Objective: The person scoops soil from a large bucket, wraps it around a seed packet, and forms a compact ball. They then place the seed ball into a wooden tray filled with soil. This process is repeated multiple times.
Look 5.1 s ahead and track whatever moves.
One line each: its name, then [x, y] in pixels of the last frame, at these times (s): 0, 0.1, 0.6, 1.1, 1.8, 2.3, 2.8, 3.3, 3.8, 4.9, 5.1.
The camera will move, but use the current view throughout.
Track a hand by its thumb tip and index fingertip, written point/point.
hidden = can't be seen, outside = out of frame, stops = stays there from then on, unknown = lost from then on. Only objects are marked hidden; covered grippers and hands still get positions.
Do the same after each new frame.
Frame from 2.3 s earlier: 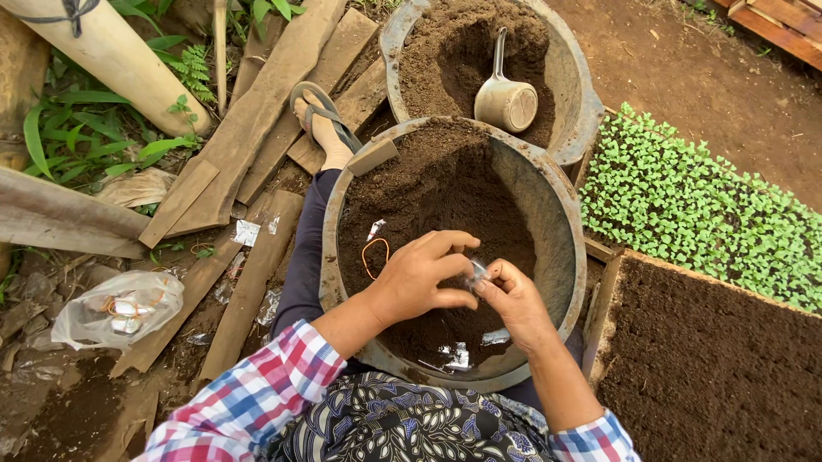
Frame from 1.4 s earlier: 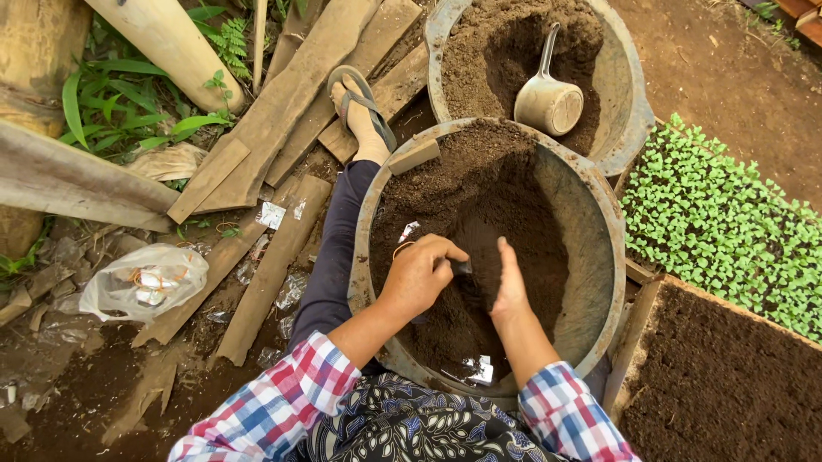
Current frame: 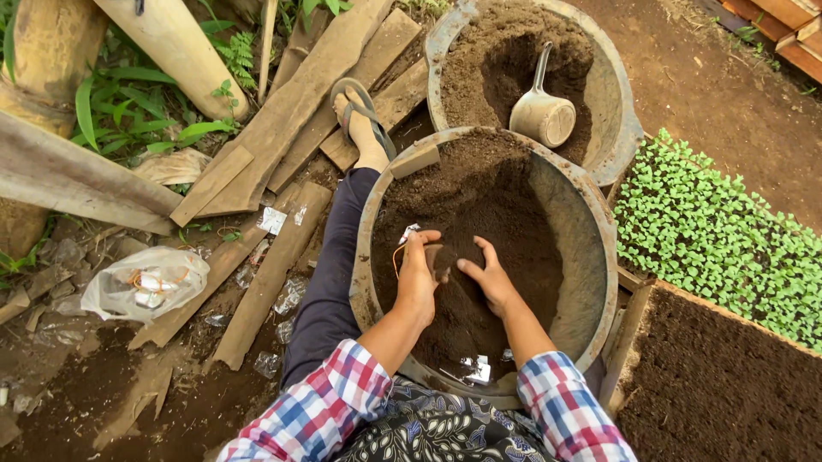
small clear plastic seedling bag: [437, 261] [439, 256] [462, 266] [515, 278] outside hidden hidden hidden hidden hidden hidden
orange rubber band: [399, 261] [399, 261] [399, 261] [399, 261] [353, 242] [279, 282] [209, 320] [143, 356] stops
stack of flat clear plastic bags: [473, 370] [473, 370] [473, 370] [473, 370] [473, 370] [473, 370] [473, 370] [473, 370] [470, 377] [456, 362] [459, 360]
left hand: [413, 238]/[437, 238] [406, 232]/[438, 235] [418, 238]/[465, 245] [482, 248]/[514, 246] [371, 247]/[376, 237] unknown
right hand: [448, 262]/[464, 238] [460, 253]/[466, 236] [482, 262]/[479, 250] [504, 287]/[512, 262] outside outside outside [553, 365]/[552, 357] [480, 374]/[492, 370] [481, 332]/[470, 325] [480, 329]/[473, 335]

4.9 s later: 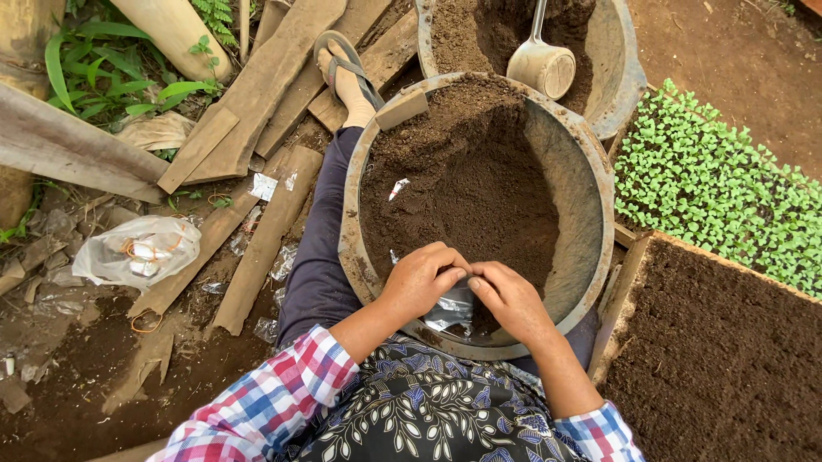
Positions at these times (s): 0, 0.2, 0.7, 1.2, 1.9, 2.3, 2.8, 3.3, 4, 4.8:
small clear plastic seedling bag: [462, 285] [464, 285] [468, 279] [444, 262] [442, 222] [462, 225] [487, 228] [431, 208] [448, 213] [426, 220]
left hand: [466, 269]/[466, 270] [470, 271]/[462, 271] [483, 293]/[464, 268] [445, 238]/[439, 248] [439, 226]/[450, 217] [477, 240]/[464, 239] [488, 220]/[492, 195] [403, 181]/[432, 188] [408, 187]/[445, 191] [403, 197]/[427, 200]
right hand: [473, 277]/[463, 272] [473, 274]/[466, 281] [477, 270]/[482, 276] [450, 290]/[455, 291] [483, 159]/[464, 165] [516, 163]/[492, 167] [500, 245]/[502, 233] [466, 210]/[477, 187] [477, 210]/[471, 196] [457, 245]/[466, 218]

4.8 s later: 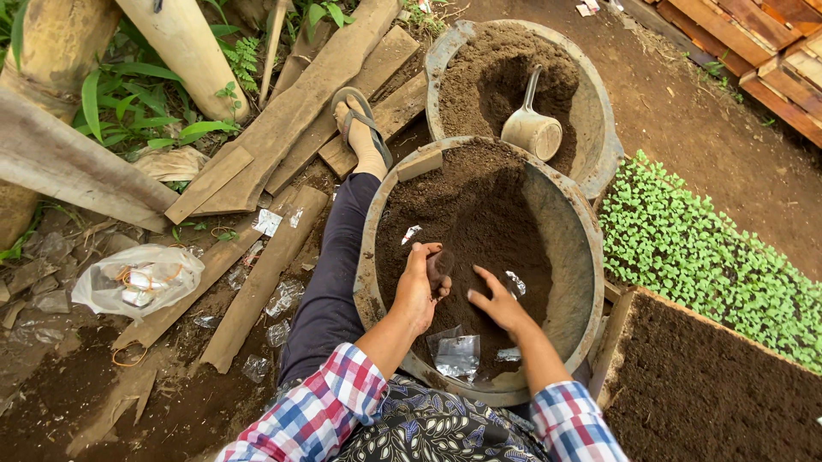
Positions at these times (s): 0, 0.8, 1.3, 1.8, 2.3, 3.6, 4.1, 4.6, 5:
small clear plastic seedling bag: [439, 267] [458, 268] [461, 271] [449, 257] [521, 280] hidden hidden hidden hidden
small clear plastic seedling bag: hidden hidden hidden hidden hidden hidden [435, 313] [447, 309] [471, 283]
stack of flat clear plastic bags: [456, 354] [456, 354] [456, 354] [456, 354] [456, 354] [439, 339] [435, 344] stops
left hand: [420, 245]/[441, 249] [418, 241]/[459, 247] [451, 253]/[460, 247] [400, 234]/[444, 242] [464, 244]/[514, 246] [432, 319]/[432, 313] [422, 326]/[426, 317] [444, 312]/[440, 308] [479, 297]/[477, 255]
right hand: [465, 292]/[472, 267] [475, 264]/[477, 254] [478, 276]/[483, 245] [470, 257]/[466, 239] [505, 288]/[514, 257] outside [690, 445]/[712, 424] [460, 307]/[456, 295] [474, 291]/[480, 292]

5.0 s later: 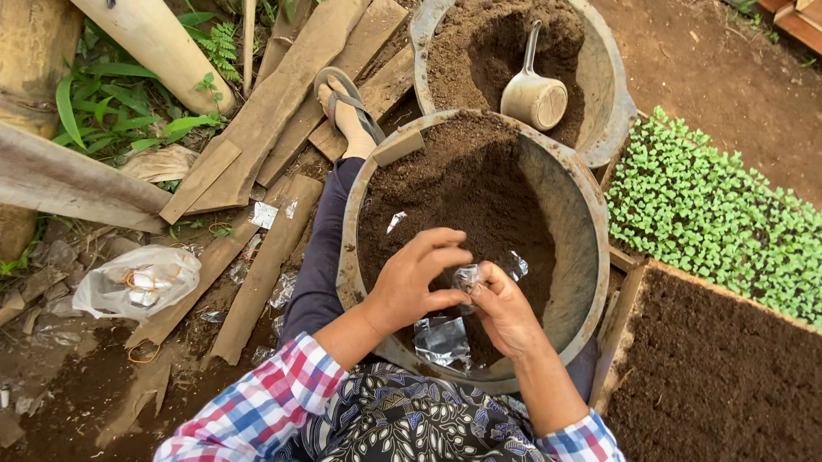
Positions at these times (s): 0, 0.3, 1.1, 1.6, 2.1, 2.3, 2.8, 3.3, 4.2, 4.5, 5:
small clear plastic seedling bag: [466, 278] [459, 262] [443, 254] [440, 256] [437, 259] [416, 249] [431, 244] [484, 260] outside hidden hidden
left hand: [472, 296]/[467, 252] [453, 244]/[457, 258] [446, 255]/[450, 248] [474, 278]/[462, 286] [414, 245]/[434, 235] [402, 226]/[418, 226] [386, 221]/[433, 222] [432, 229]/[484, 224] [415, 315]/[424, 294] [422, 305]/[426, 299] [429, 309]/[434, 302]
right hand: [471, 285]/[478, 285] [467, 273]/[472, 271] [514, 188]/[488, 188] [487, 273]/[481, 252] [452, 267]/[460, 237] [454, 261]/[468, 227] [451, 242]/[444, 224] [479, 272]/[484, 238] outside outside outside

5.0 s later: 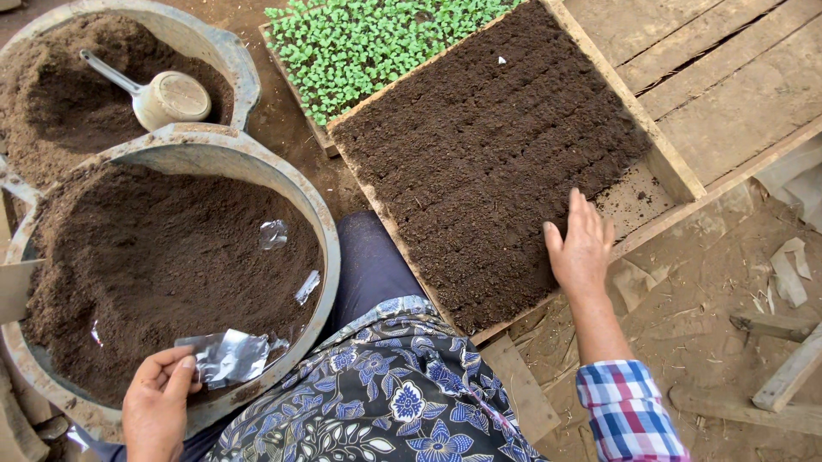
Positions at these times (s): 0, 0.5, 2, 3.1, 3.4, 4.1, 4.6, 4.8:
small clear plastic seedling bag: [198, 354] [191, 346] [86, 344] [132, 332] [130, 336] [78, 365] [108, 348] [119, 342]
left hand: [189, 360]/[191, 350] [185, 353]/[184, 342] [72, 362]/[75, 348] [121, 339]/[113, 335] [103, 351]/[105, 342] [72, 367]/[65, 347] [157, 335]/[148, 320] [183, 329]/[179, 324]
right hand: [546, 225]/[574, 193] [238, 297]/[205, 261] [107, 261]/[119, 270] [156, 324]/[155, 329] [159, 323]/[165, 325] [185, 285]/[199, 277] [111, 243]/[104, 257] [97, 257]/[96, 284]

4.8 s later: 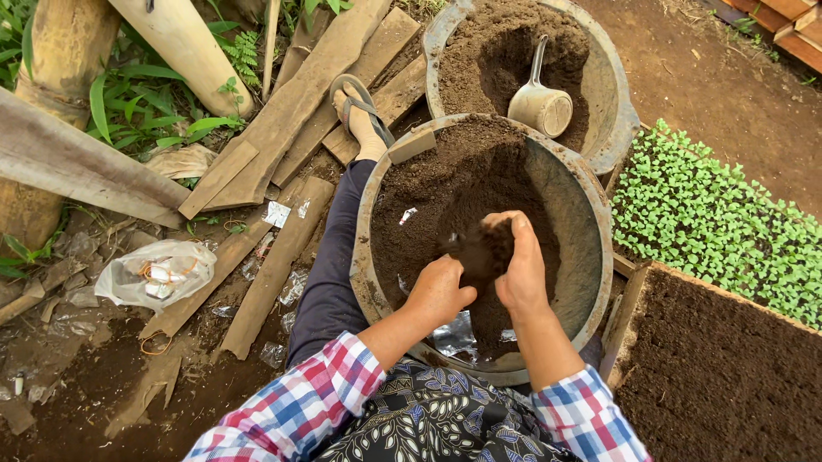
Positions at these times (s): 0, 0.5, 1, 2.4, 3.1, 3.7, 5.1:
small clear plastic seedling bag: [454, 264] [461, 267] [445, 268] [450, 253] [442, 236] [473, 246] hidden
left hand: [473, 291]/[465, 279] [468, 269]/[468, 250] [455, 275]/[453, 256] [422, 243]/[439, 232] [401, 216]/[437, 221] [428, 221]/[474, 216] [533, 336]/[536, 322]
right hand: [519, 217]/[492, 225] [482, 285]/[482, 270] [479, 229]/[472, 229] [452, 264]/[457, 237] [457, 243]/[451, 218] [484, 254]/[487, 224] outside

